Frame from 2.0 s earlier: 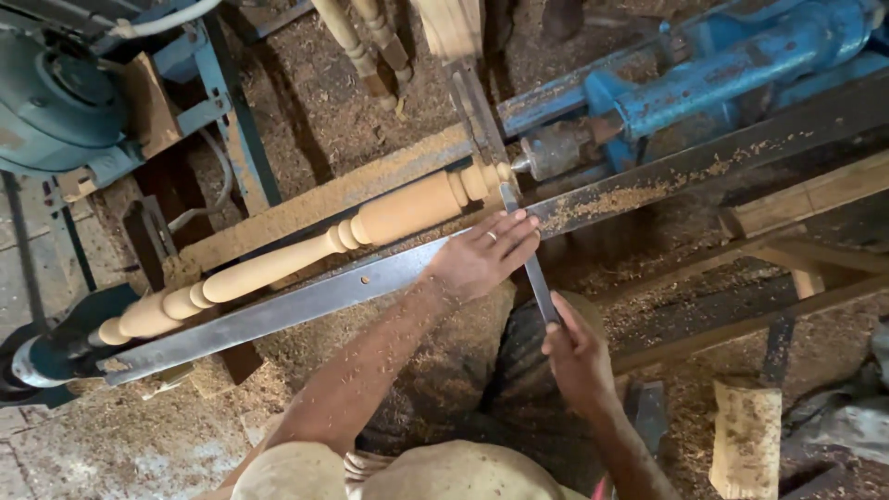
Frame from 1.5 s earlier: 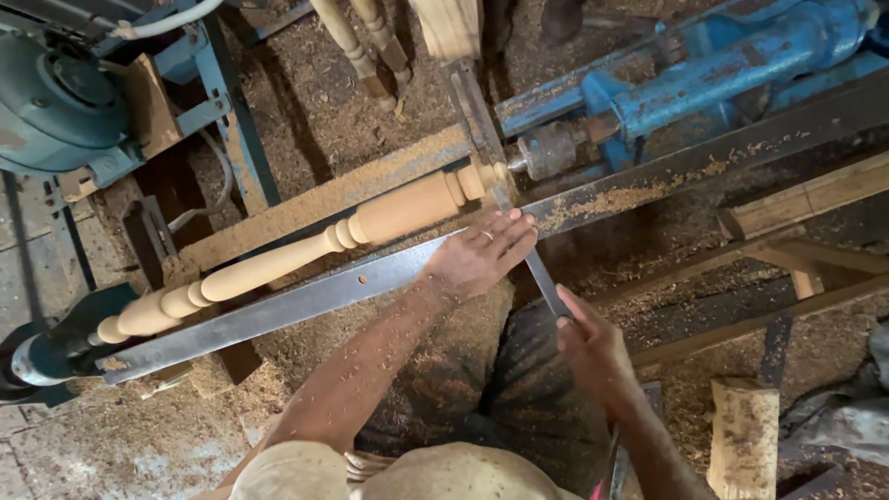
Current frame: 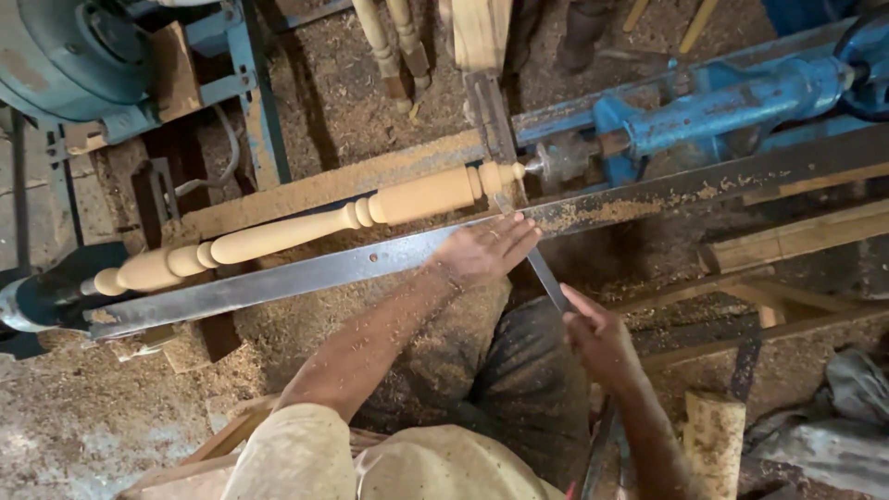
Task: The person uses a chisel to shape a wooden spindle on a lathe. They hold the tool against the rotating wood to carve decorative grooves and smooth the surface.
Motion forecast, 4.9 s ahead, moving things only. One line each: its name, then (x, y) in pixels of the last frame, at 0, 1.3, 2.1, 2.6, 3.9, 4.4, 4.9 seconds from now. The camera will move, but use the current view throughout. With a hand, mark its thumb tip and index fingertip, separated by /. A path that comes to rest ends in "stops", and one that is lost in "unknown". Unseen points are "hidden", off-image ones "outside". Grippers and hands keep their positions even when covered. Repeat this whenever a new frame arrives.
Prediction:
dark steel turning chisel: (542, 271) (539, 272) (534, 275) (530, 275) (531, 268) (549, 272) (591, 431)
left hand: (513, 258)/(536, 233) (503, 255)/(531, 227) (504, 245)/(527, 222) (503, 245)/(528, 222) (503, 250)/(530, 221) (505, 252)/(535, 229) (613, 381)/(629, 363)
right hand: (567, 319)/(562, 287) (557, 319)/(556, 286) (545, 316)/(545, 285) (540, 313)/(543, 281) (546, 312)/(548, 278) (571, 315)/(568, 284) (551, 451)/(572, 436)

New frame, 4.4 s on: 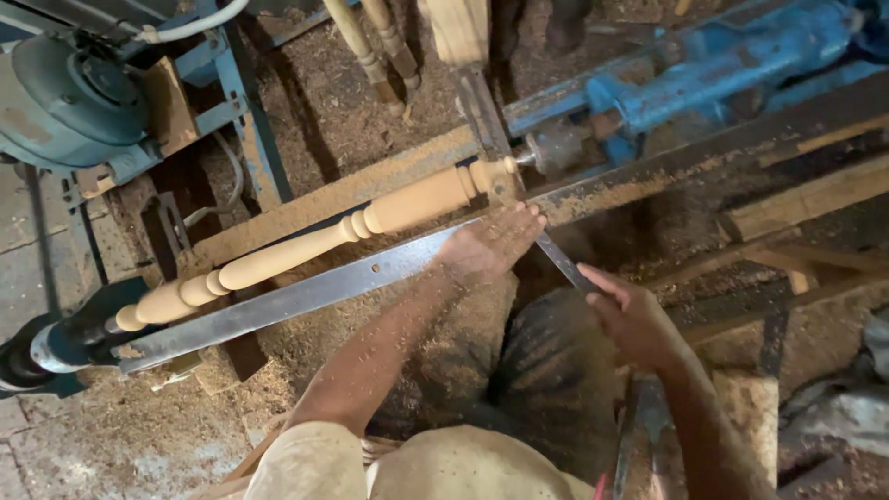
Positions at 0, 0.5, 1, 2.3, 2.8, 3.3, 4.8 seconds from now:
dark steel turning chisel: (563, 262) (631, 414) hidden hidden hidden hidden hidden
narrow flat steel chisel: (621, 442) hidden hidden (553, 209) (530, 237) (499, 257) (532, 238)
left hand: (515, 248)/(541, 221) (643, 368)/(658, 346) (532, 364)/(541, 347) (519, 246)/(537, 199) (520, 236)/(532, 203) (520, 231)/(526, 202) (522, 248)/(534, 213)
right hand: (592, 303)/(584, 271) (592, 439)/(612, 422) (605, 422)/(611, 412) (591, 260)/(580, 234) (566, 281)/(563, 255) (526, 291)/(532, 266) (559, 279)/(555, 255)

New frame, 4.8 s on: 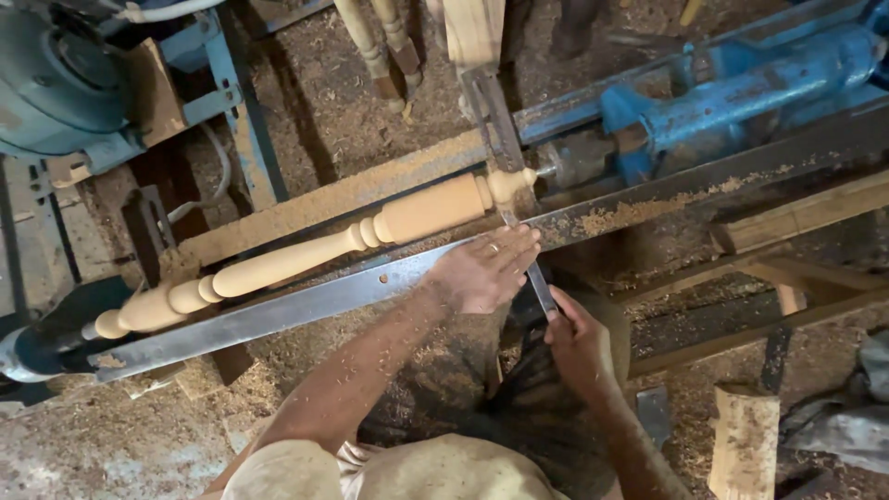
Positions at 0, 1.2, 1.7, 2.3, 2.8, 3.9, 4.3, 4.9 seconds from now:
narrow flat steel chisel: (540, 287) (552, 263) (530, 296) (526, 309) (547, 280) (551, 270) (561, 251) (567, 250)
left hand: (520, 280)/(534, 246) (522, 270)/(537, 232) (522, 273)/(531, 243) (525, 275)/(532, 249) (515, 277)/(541, 243) (515, 287)/(538, 243) (515, 281)/(537, 233) (513, 265)/(545, 227)
right hand: (553, 313)/(550, 287) (580, 286)/(571, 264) (536, 315)/(541, 292) (515, 323)/(529, 302) (558, 300)/(548, 275) (565, 290)/(556, 264) (584, 267)/(569, 249) (576, 270)/(573, 267)

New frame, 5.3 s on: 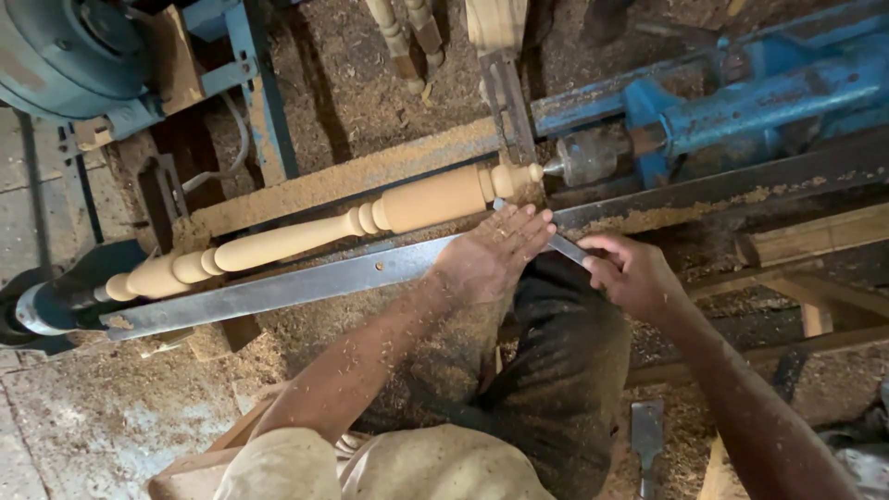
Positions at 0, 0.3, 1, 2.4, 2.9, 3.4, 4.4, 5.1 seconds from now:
narrow flat steel chisel: (571, 251) (568, 253) (554, 275) (502, 316) (494, 300) (506, 314) (539, 296) (537, 307)
left hand: (521, 267)/(549, 225) (520, 270)/(548, 225) (531, 274)/(540, 238) (518, 285)/(526, 265) (506, 291)/(517, 271) (517, 288)/(521, 272) (515, 339)/(531, 325) (511, 274)/(533, 250)
right hand: (588, 261)/(581, 243) (586, 266)/(579, 245) (566, 290)/(562, 265) (490, 317)/(495, 311) (491, 299)/(494, 275) (505, 302)/(509, 277) (550, 353)/(545, 343) (547, 354)/(551, 314)

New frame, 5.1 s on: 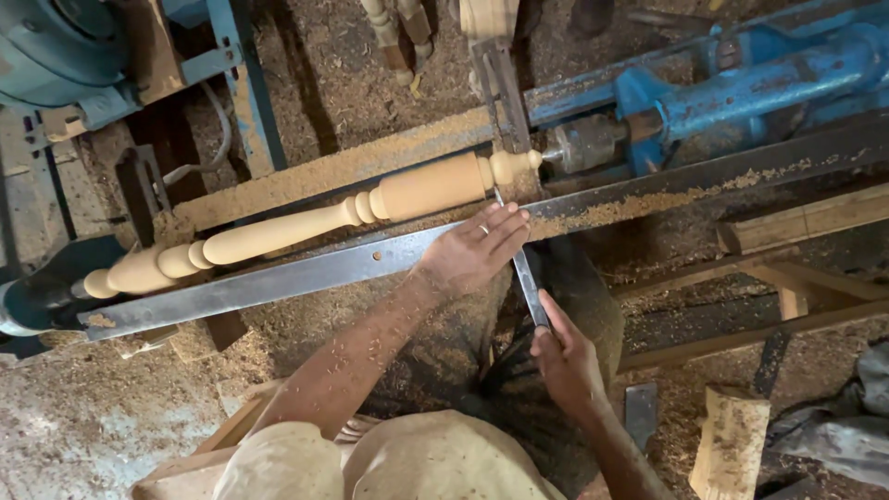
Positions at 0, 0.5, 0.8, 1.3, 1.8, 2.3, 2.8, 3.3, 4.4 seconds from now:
narrow flat steel chisel: (529, 286) (529, 281) (528, 280) (527, 280) (512, 243) (547, 281) (572, 223) (567, 225) (521, 275)
left hand: (503, 254)/(524, 228) (503, 252)/(522, 225) (502, 251)/(521, 225) (505, 251)/(522, 221) (557, 289)/(568, 274) (510, 290)/(537, 264) (508, 240)/(541, 200) (509, 236)/(535, 197) (523, 242)/(523, 222)
right hand: (539, 332)/(542, 294) (543, 331)/(545, 289) (543, 327)/(544, 287) (538, 326)/(541, 286) (610, 326)/(599, 288) (565, 314)/(569, 292) (602, 243)/(588, 220) (595, 246)/(584, 224) (527, 312)/(536, 287)

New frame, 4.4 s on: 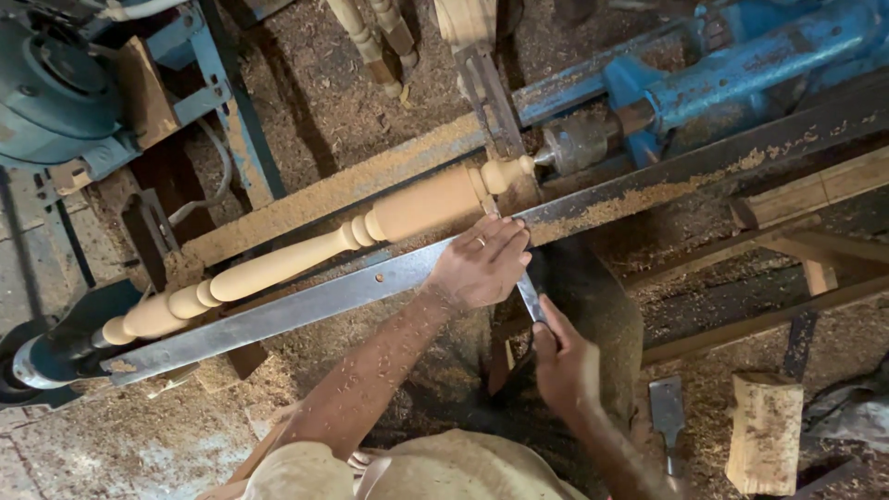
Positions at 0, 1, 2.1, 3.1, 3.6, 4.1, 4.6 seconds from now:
narrow flat steel chisel: (528, 292) (573, 231) (522, 298) (511, 304) (558, 288) (577, 271) (594, 260)
left hand: (525, 260)/(523, 239) (527, 259)/(535, 215) (526, 257)/(521, 243) (531, 272)/(530, 244) (549, 275)/(551, 242) (555, 274)/(565, 230) (558, 274)/(574, 226)
right hand: (539, 328)/(545, 300) (606, 248)/(595, 228) (521, 327)/(534, 301) (511, 316)/(502, 302) (567, 311)/(553, 297) (595, 297)/(580, 283) (621, 284)/(608, 288)

